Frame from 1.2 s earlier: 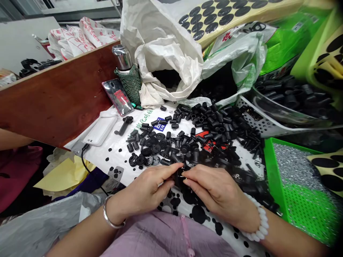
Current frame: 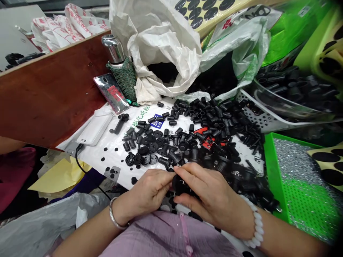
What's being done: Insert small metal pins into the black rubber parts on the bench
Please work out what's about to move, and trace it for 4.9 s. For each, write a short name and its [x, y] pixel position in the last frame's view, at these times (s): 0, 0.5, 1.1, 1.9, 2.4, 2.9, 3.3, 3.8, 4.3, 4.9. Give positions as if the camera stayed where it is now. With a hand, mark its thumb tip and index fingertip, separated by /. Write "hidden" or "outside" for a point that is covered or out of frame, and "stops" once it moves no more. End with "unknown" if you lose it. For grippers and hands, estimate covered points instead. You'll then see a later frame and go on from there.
small metal pin: hidden [181, 178] [188, 173] [196, 169] [187, 179] hidden hidden hidden hidden hidden
round black rubber disc: [180, 184] [180, 179] [176, 184] [192, 173] [181, 181] [176, 183] [176, 180] [179, 185] [175, 176] [172, 179]
black rubber sleeve: hidden hidden hidden [129, 145] [158, 167] [165, 179] [168, 179] [172, 184] [168, 173] [168, 179]
left hand: [172, 181]/[173, 191] [176, 179]/[175, 190] [176, 182]/[175, 191] [129, 148]/[126, 148] [155, 172]/[158, 161] [167, 185]/[173, 172] [170, 178]/[172, 173] [173, 178]/[174, 177] [163, 163]/[171, 157] [163, 171]/[173, 160]
right hand: [177, 198]/[174, 170] [184, 191]/[180, 164] [186, 187]/[181, 183] [202, 177]/[198, 170] [195, 181]/[186, 178] [185, 180]/[178, 180] [187, 179]/[177, 177] [188, 195]/[178, 173] [180, 187]/[171, 165] [173, 179]/[170, 180]

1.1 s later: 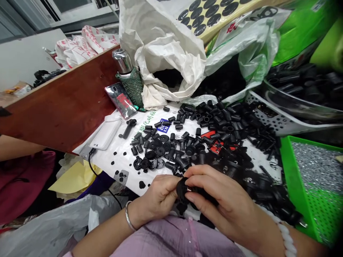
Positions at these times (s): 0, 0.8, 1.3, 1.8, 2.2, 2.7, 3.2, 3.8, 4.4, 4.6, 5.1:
small metal pin: [195, 179] [203, 174] [193, 185] hidden hidden hidden hidden hidden hidden hidden hidden
round black rubber disc: [183, 190] [199, 179] [187, 187] [183, 188] [182, 186] [186, 191] [182, 181] [179, 184] hidden hidden hidden
black rubber sleeve: hidden [136, 150] [165, 172] [171, 185] [175, 184] [179, 189] [175, 178] [175, 184] hidden hidden hidden
left hand: [182, 188]/[182, 197] [137, 152]/[134, 152] [162, 177]/[165, 166] [174, 190]/[179, 177] [177, 184]/[178, 178] [180, 183]/[181, 183] [170, 168]/[178, 162] [169, 176]/[180, 165] [184, 161]/[190, 151] [186, 159]/[191, 148] [176, 161]/[181, 152]
right hand: [193, 193]/[188, 189] [210, 183]/[205, 176] [202, 187]/[193, 184] [192, 186]/[184, 186] [194, 185]/[184, 183] [195, 201]/[184, 178] [187, 193]/[178, 170] [180, 184]/[177, 186] [261, 145]/[252, 142] [277, 155]/[271, 155] [235, 143]/[225, 144]

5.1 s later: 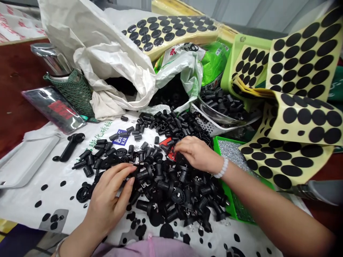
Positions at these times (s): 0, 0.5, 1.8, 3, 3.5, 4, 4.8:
pile of black rubber parts: [171, 189] [171, 189] [196, 193] [186, 174] [169, 176] [171, 177] [170, 179]
left hand: [130, 180]/[134, 169] [129, 182]/[133, 172] [205, 191]/[206, 174] [210, 210]/[205, 176] [198, 183]/[195, 168] [190, 161]/[188, 141] [187, 157]/[186, 145]
right hand: [184, 149]/[176, 151] [192, 155]/[193, 152] [222, 217]/[211, 170] [201, 155]/[200, 147] [193, 178]/[194, 174] [199, 147]/[200, 143] [192, 146]/[192, 141]

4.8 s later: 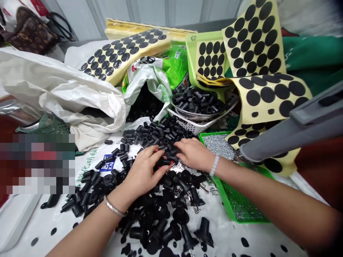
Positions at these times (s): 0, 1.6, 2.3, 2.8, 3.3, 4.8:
pile of black rubber parts: [153, 200] [128, 197] stops
small metal pin: hidden [180, 161] [156, 182] [113, 230] [119, 233] [109, 256]
round black rubber disc: hidden [55, 252] [53, 254] [96, 246] [105, 244] [113, 256]
left hand: [169, 169]/[167, 155] outside/[60, 241] [72, 239]/[74, 220] [88, 246]/[106, 229] [97, 244]/[116, 233] outside/[119, 232]
right hand: [176, 154]/[176, 148] [183, 162]/[181, 158] [159, 180]/[158, 174] [124, 225]/[115, 227] [131, 233]/[108, 227] outside

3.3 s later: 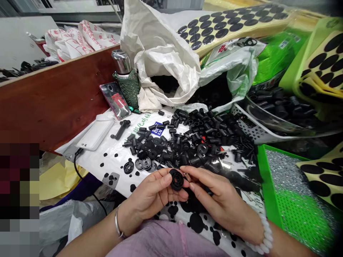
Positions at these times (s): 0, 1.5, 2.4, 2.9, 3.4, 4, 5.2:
small metal pin: [186, 178] [177, 188] hidden hidden hidden hidden [194, 183]
round black rubber disc: [176, 179] [173, 191] [177, 188] [185, 195] [185, 196] [184, 198] [188, 187]
left hand: [172, 176]/[183, 177] [175, 198]/[181, 179] [183, 197]/[181, 177] [191, 210]/[185, 176] [177, 198]/[182, 201] [174, 195]/[185, 193] [131, 172]/[126, 160]
right hand: [194, 185]/[181, 170] [189, 194]/[180, 192] [186, 189]/[180, 187] [189, 193]/[187, 195] [191, 199]/[186, 193] [182, 212]/[182, 185] [198, 190]/[197, 184]

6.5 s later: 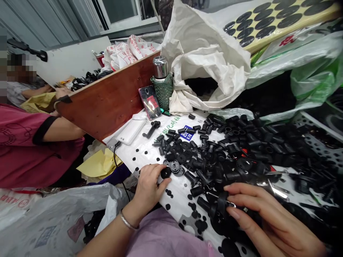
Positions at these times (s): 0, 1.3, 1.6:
round black rubber disc: [222, 203] [212, 201] [208, 204]
black rubber sleeve: [165, 173] [195, 191] [195, 198]
left hand: [167, 179]/[165, 168] [194, 196]/[202, 188] [199, 205]/[206, 195]
right hand: [234, 212]/[231, 204] [227, 211]/[218, 208] [221, 209]/[212, 205]

